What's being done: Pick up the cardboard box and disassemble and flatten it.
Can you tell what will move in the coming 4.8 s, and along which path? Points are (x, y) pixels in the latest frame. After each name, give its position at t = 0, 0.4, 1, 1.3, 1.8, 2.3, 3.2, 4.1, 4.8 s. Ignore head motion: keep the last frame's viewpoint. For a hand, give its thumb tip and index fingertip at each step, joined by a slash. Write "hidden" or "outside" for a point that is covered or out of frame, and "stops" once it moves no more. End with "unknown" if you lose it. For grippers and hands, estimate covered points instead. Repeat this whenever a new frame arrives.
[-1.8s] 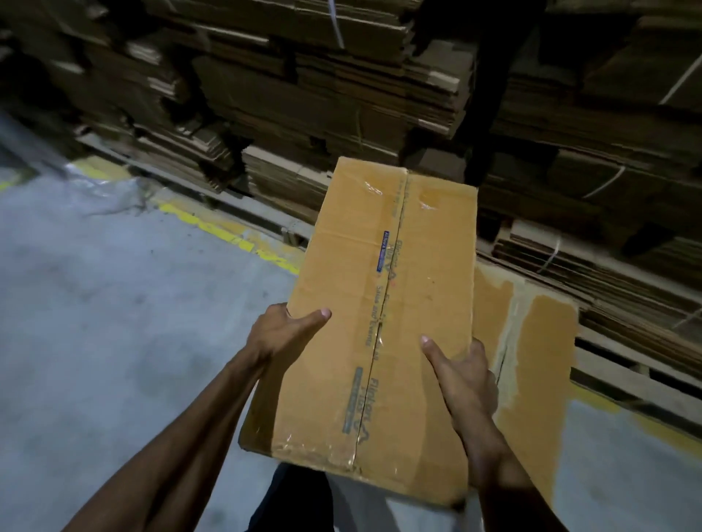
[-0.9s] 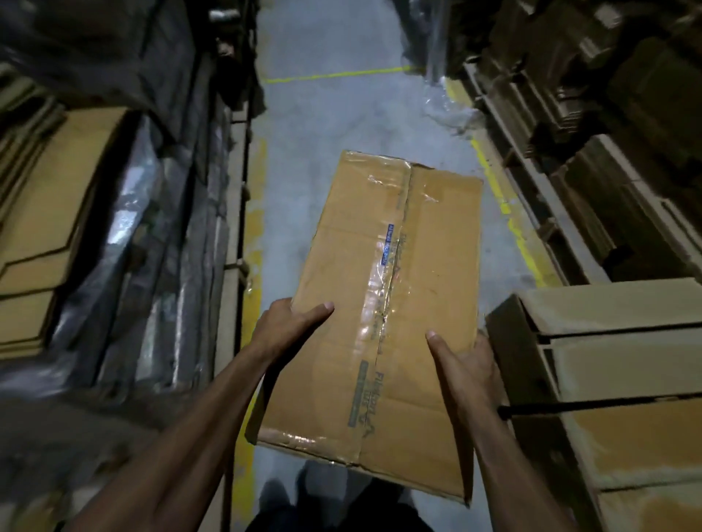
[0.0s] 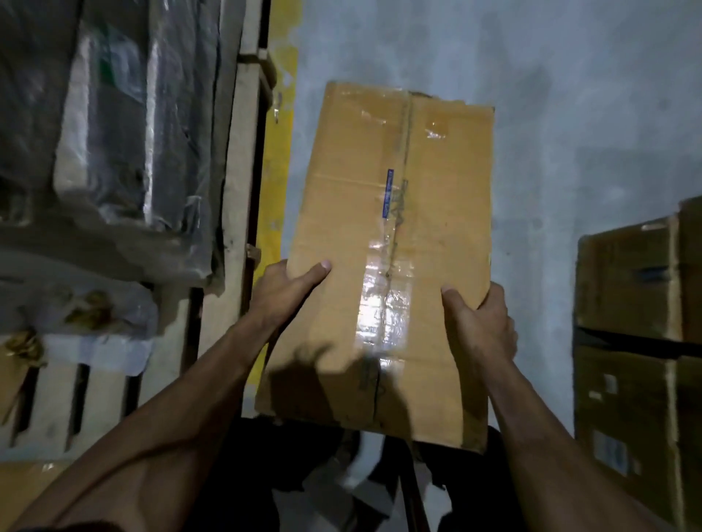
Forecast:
brown taped boAt cardboard box: (386, 263) (380, 259) (375, 279) (374, 281) (376, 280) (364, 371) (366, 375) (354, 475) (375, 350)
left hand: (332, 264)/(320, 275) (335, 264)/(314, 259) (332, 341)/(311, 306) (338, 382)/(312, 315) (337, 371)/(312, 305) (334, 390)/(298, 298) (296, 445)/(274, 295) (274, 489)/(250, 347) (308, 328)/(283, 301)
right hand: (450, 284)/(479, 285) (424, 281)/(451, 280) (398, 356)/(434, 333) (383, 390)/(423, 343) (391, 377)/(429, 336) (423, 388)/(468, 359) (450, 429)/(502, 351) (474, 448)/(539, 405) (428, 368)/(455, 350)

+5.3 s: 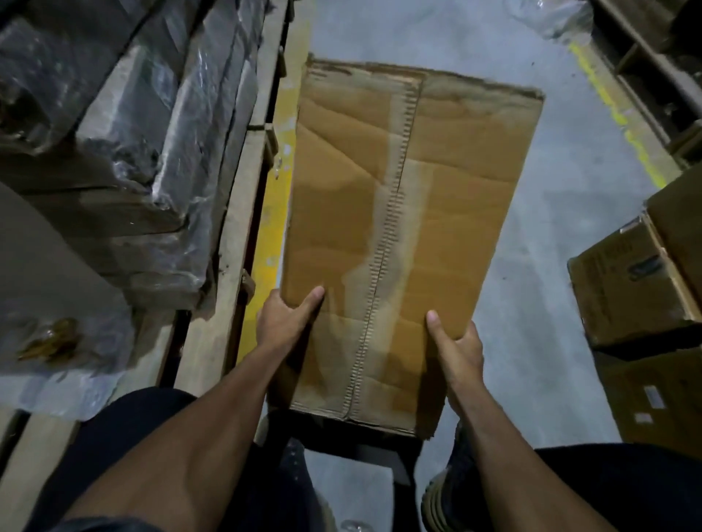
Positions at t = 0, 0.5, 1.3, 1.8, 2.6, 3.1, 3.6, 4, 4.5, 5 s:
brown taped boAt cardboard box: (389, 247) (381, 285) (382, 286) (362, 286) (375, 287) (375, 285) (395, 286) (381, 288) (387, 253) (384, 246)
left hand: (325, 284)/(297, 296) (320, 310)/(294, 298) (392, 304)/(365, 289) (304, 305)/(292, 287) (304, 315)/(297, 332) (304, 314)/(296, 330) (306, 313)/(295, 330) (306, 311)/(296, 328) (342, 269)/(323, 253) (375, 285)/(358, 268)
right hand: (429, 310)/(447, 312) (437, 324)/(456, 319) (435, 323)/(456, 317) (435, 322)/(455, 317) (434, 321)/(462, 310) (372, 310)/(378, 301) (473, 297)/(485, 297) (447, 320)/(463, 336) (467, 286)/(457, 299) (472, 296)/(453, 300)

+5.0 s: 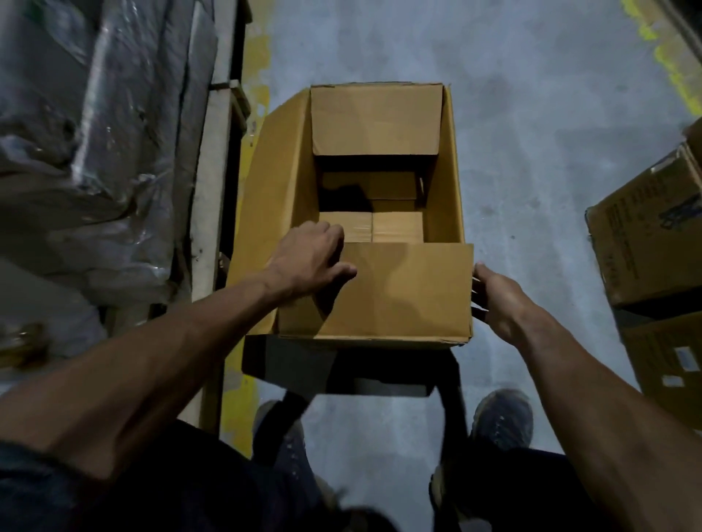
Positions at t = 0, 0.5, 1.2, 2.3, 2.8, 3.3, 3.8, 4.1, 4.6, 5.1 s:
brown taped boAt cardboard box: (367, 214) (366, 257) (353, 313) (358, 273) (368, 234) (367, 262) (361, 272) (362, 281) (362, 292) (379, 284)
left hand: (358, 262)/(337, 244) (358, 373)/(341, 354) (349, 459)/(338, 431) (326, 204)/(359, 204) (389, 139)/(384, 104) (368, 154)/(369, 148) (316, 198)/(294, 165) (287, 288)/(264, 265) (290, 301)/(280, 309) (282, 261)/(267, 275)
right hand: (475, 264)/(454, 270) (456, 314)/(457, 288) (448, 387)/(463, 378) (445, 243)/(451, 240) (445, 242)/(453, 238) (444, 243)/(451, 237) (444, 244)/(450, 241) (444, 269)/(457, 264) (454, 328)/(453, 323) (508, 299)/(508, 296)

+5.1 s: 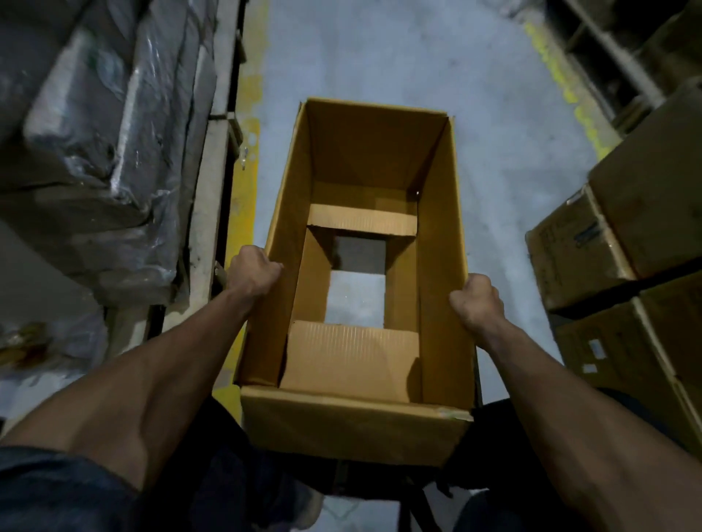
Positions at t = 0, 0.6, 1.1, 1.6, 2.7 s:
brown taped boAt cardboard box: (359, 280) (384, 266) (369, 251) (363, 257) (383, 279)
left hand: (281, 262)/(270, 272) (354, 269)/(349, 238) (392, 358)/(376, 333) (392, 358)/(371, 371) (288, 233)/(275, 245)
right hand: (455, 292)/(455, 291) (503, 278)/(500, 281) (493, 260)/(499, 254) (485, 260)/(489, 254) (503, 298)/(501, 287)

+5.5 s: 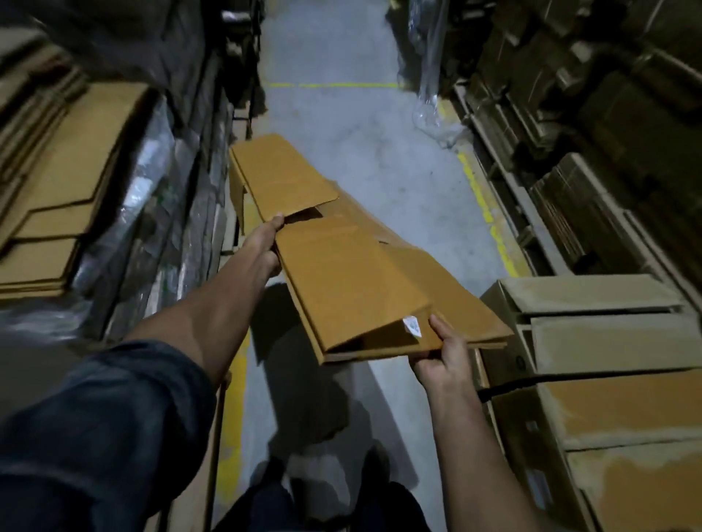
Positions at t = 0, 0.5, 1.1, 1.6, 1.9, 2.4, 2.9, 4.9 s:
brown taped boAt cardboard box: (356, 269) (399, 260) (349, 261) (322, 234) (343, 227) (372, 176) (128, 66) (121, 92)
left hand: (286, 217)/(290, 229) (328, 222)/(329, 229) (308, 245)/(310, 259) (276, 246)/(271, 243) (282, 249)/(270, 233) (272, 236)/(253, 216) (76, 212)/(1, 193) outside
right hand: (422, 318)/(422, 314) (439, 274)/(441, 269) (407, 264)/(412, 262) (367, 257)/(376, 252) (382, 248)/(388, 252) (403, 213)/(396, 212) (286, 153)/(270, 143) (269, 137)/(263, 137)

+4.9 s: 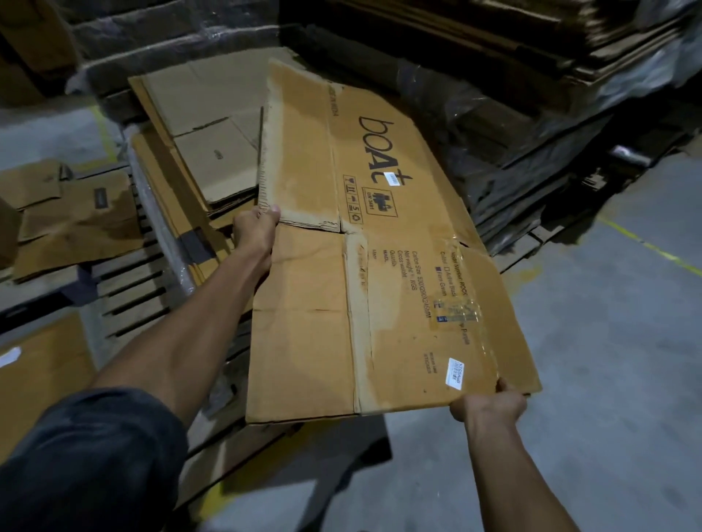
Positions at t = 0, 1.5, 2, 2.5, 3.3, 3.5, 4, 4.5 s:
brown taped boAt cardboard box: (373, 252) (269, 95) (265, 90) (252, 94) hidden hidden hidden hidden
left hand: (276, 209)/(279, 212) (260, 185)/(246, 164) (269, 171)/(253, 152) (320, 179)/(317, 168) outside outside outside outside
right hand: (490, 376)/(486, 363) (330, 174)/(338, 161) (329, 160)/(334, 139) (389, 203)/(399, 194) outside outside unknown

